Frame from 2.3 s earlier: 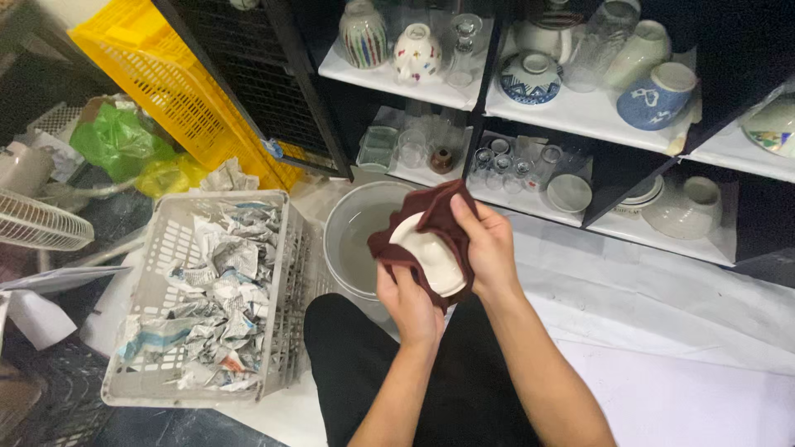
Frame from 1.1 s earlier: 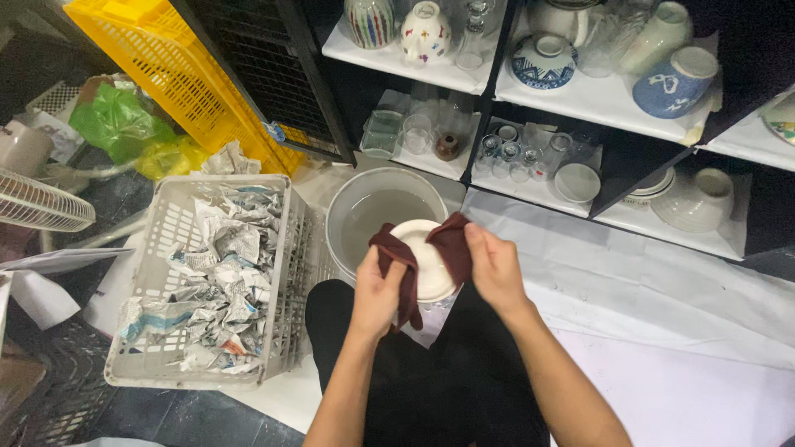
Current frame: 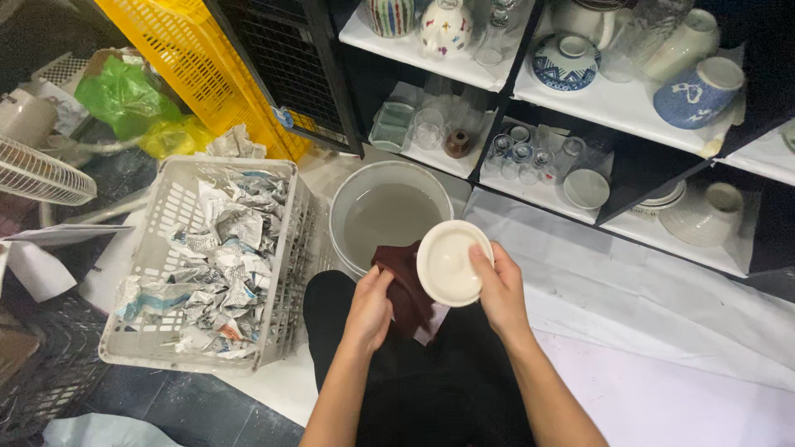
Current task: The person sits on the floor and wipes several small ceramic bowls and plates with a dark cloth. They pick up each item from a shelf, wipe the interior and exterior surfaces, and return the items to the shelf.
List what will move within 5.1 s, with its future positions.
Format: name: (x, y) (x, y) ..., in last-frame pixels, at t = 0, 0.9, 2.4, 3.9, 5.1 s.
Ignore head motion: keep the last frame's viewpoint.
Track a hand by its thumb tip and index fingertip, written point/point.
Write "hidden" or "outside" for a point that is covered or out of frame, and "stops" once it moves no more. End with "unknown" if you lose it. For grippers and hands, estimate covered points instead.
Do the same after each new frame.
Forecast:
cream bowl with brown patterned underside: (455, 262) (411, 278) (408, 278) (392, 281) (397, 284)
dark maroon cloth: (404, 286) (467, 311) (429, 272) (401, 276) (411, 280)
left hand: (391, 266)/(404, 258) (399, 272)/(412, 259) (372, 250)/(420, 236) (375, 259)/(400, 240) (375, 264)/(403, 247)
right hand: (474, 249)/(461, 249) (469, 284)/(466, 270) (400, 300)/(396, 281) (403, 272)/(402, 259) (387, 298)/(382, 279)

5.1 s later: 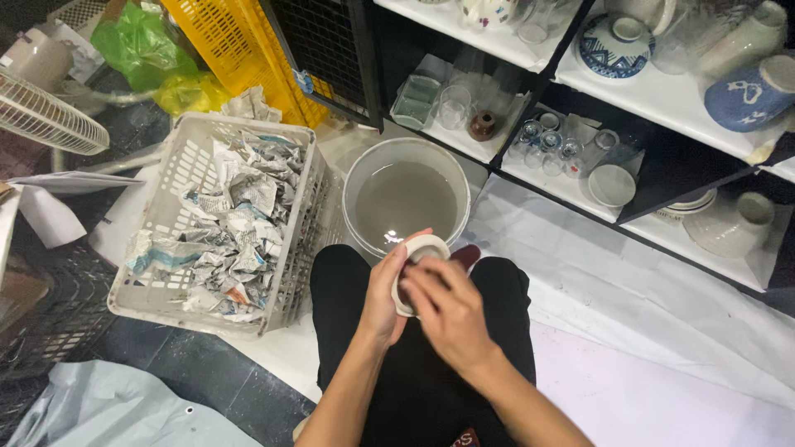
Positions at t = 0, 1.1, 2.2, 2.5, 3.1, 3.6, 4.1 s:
cream bowl with brown patterned underside: (420, 269) (419, 271) (432, 266) (431, 266) (426, 265) (463, 291) (474, 281)
dark maroon cloth: (437, 267) (421, 306) (445, 289) (447, 274) (467, 270) (482, 251) (469, 322)
left hand: (399, 247)/(428, 232) (411, 251)/(433, 239) (428, 244)/(450, 231) (418, 238)/(450, 233) (397, 231)/(437, 224) (456, 267)/(463, 256) (469, 260)/(472, 243)
right hand: (410, 283)/(408, 263) (418, 304)/(416, 289) (444, 273)/(449, 260) (425, 280)/(428, 260) (467, 264)/(473, 246) (493, 252)/(471, 240) (489, 255)/(468, 238)

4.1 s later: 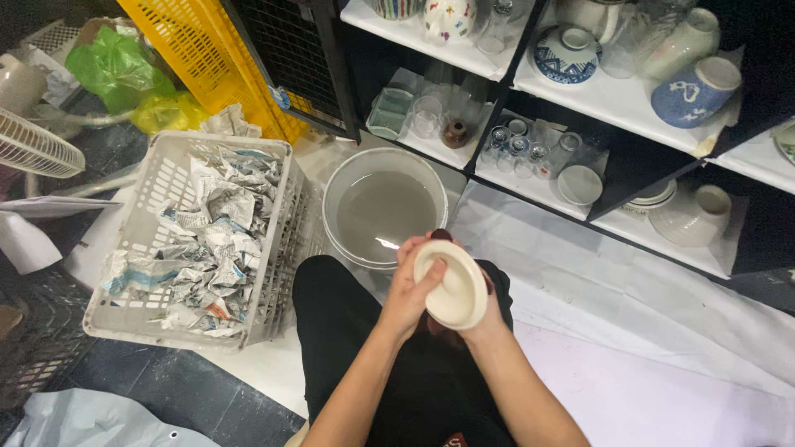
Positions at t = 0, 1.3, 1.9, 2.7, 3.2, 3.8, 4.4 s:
cream bowl with brown patterned underside: (450, 284) (409, 257) (419, 248) (397, 250) (400, 259) (415, 272) (397, 255)
dark maroon cloth: (447, 325) (441, 266) (420, 265) (411, 284) (438, 294) (453, 253) (423, 291)
left hand: (442, 264)/(446, 248) (392, 241)/(402, 201) (380, 240)/(427, 208) (330, 233)/(393, 192) (330, 245)/(397, 202) (364, 269)/(429, 217) (334, 235)/(399, 187)
right hand: (463, 259)/(443, 243) (426, 289)/(431, 266) (403, 290)/(409, 247) (398, 309)/(389, 285) (437, 317)/(425, 284) (440, 311)/(445, 231) (403, 309)/(412, 298)

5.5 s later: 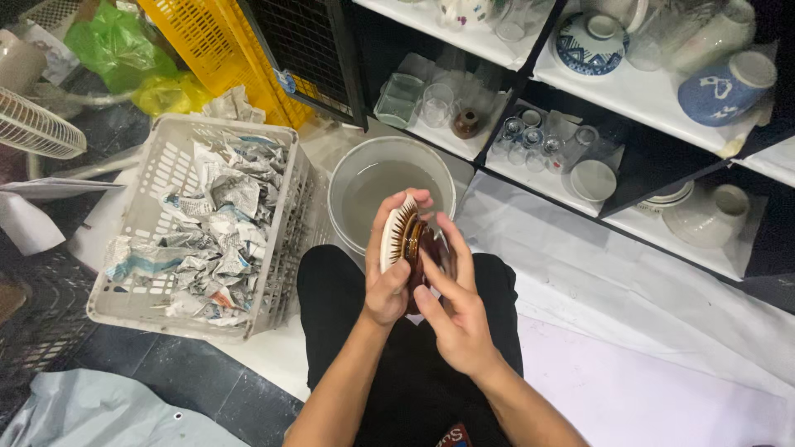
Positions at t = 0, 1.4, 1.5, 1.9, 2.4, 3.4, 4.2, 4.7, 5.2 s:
cream bowl with brown patterned underside: (404, 242) (424, 269) (427, 268) (419, 263) (396, 247) (410, 264) (422, 266) (423, 251) (487, 249)
dark maroon cloth: (430, 267) (439, 302) (440, 302) (441, 289) (421, 247) (438, 299) (442, 283) (439, 270) (490, 285)
left hand: (401, 261)/(404, 189) (410, 246)/(451, 220) (414, 249)/(452, 220) (396, 235)/(436, 213) (357, 227)/(397, 185) (418, 296)/(408, 216) (393, 252)/(418, 211) (411, 245)/(416, 193) (499, 276)/(492, 188)
right hand: (420, 290)/(412, 249) (442, 282)/(476, 259) (444, 280)/(475, 257) (439, 263)/(457, 253) (412, 275)/(410, 256) (436, 283)/(433, 271) (444, 277)/(440, 263) (455, 254)/(454, 241) (483, 232)/(464, 218)

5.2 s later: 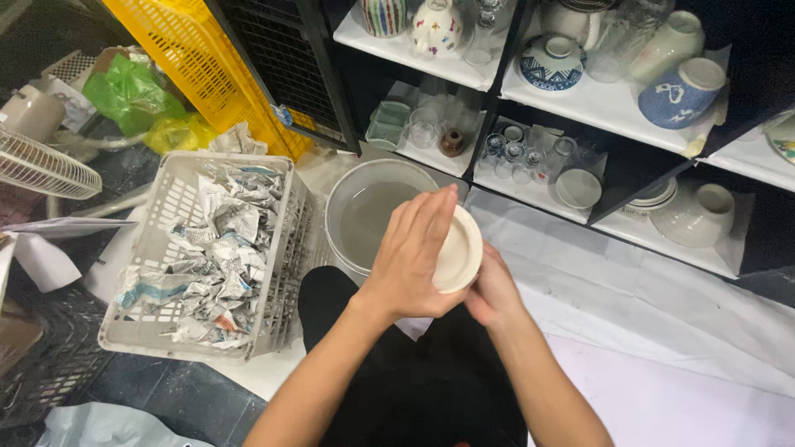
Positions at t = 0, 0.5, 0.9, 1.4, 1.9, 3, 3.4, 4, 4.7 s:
cream bowl with brown patterned underside: (451, 250) (506, 243) (630, 288) (685, 297) (646, 187) stops
dark maroon cloth: (468, 286) (517, 298) (611, 337) (659, 358) (618, 241) (656, 264) outside (778, 232) outside
left hand: (471, 276)/(451, 191) (511, 279)/(540, 188) (627, 345)/(710, 257) (659, 318)/(676, 246) (575, 325)/(570, 301) (552, 337)/(558, 317) (614, 341)/(619, 328) (639, 362)/(642, 352) (629, 383)/(630, 373)
right hand: (462, 236)/(445, 224) (542, 243)/(517, 243) (625, 296)/(622, 296) (697, 321)/(693, 324) (651, 202)/(652, 212) (696, 203)/(686, 215) outside outside outside

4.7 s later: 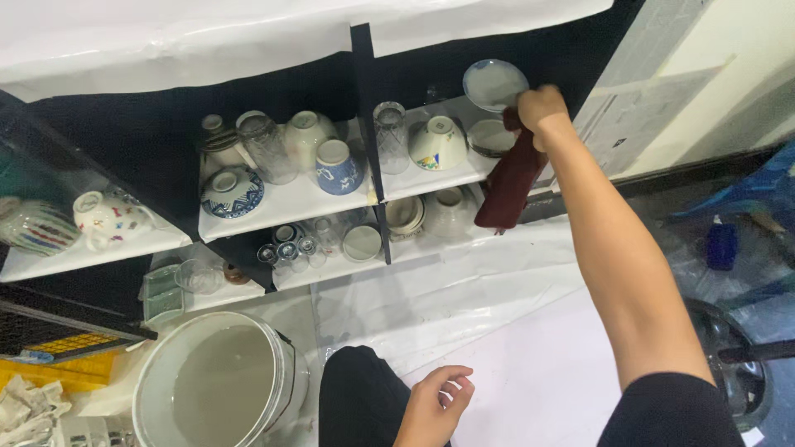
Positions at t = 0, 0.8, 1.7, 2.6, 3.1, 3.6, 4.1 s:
dark maroon cloth: (511, 180) (495, 191) (266, 409) outside (144, 432) outside (180, 430)
white bowl with blue rim: (494, 84) (485, 130) (203, 421) outside (175, 445) (170, 443) (196, 441)
left hand: (471, 387)/(471, 374) (405, 361)/(411, 350) (146, 436)/(184, 380) outside/(174, 406) outside/(174, 397) outside/(158, 399) (145, 439)/(187, 389)
right hand: (524, 96)/(522, 99) (513, 132)/(504, 137) (231, 374)/(238, 379) (151, 445)/(140, 440) outside outside (233, 429)/(189, 440)

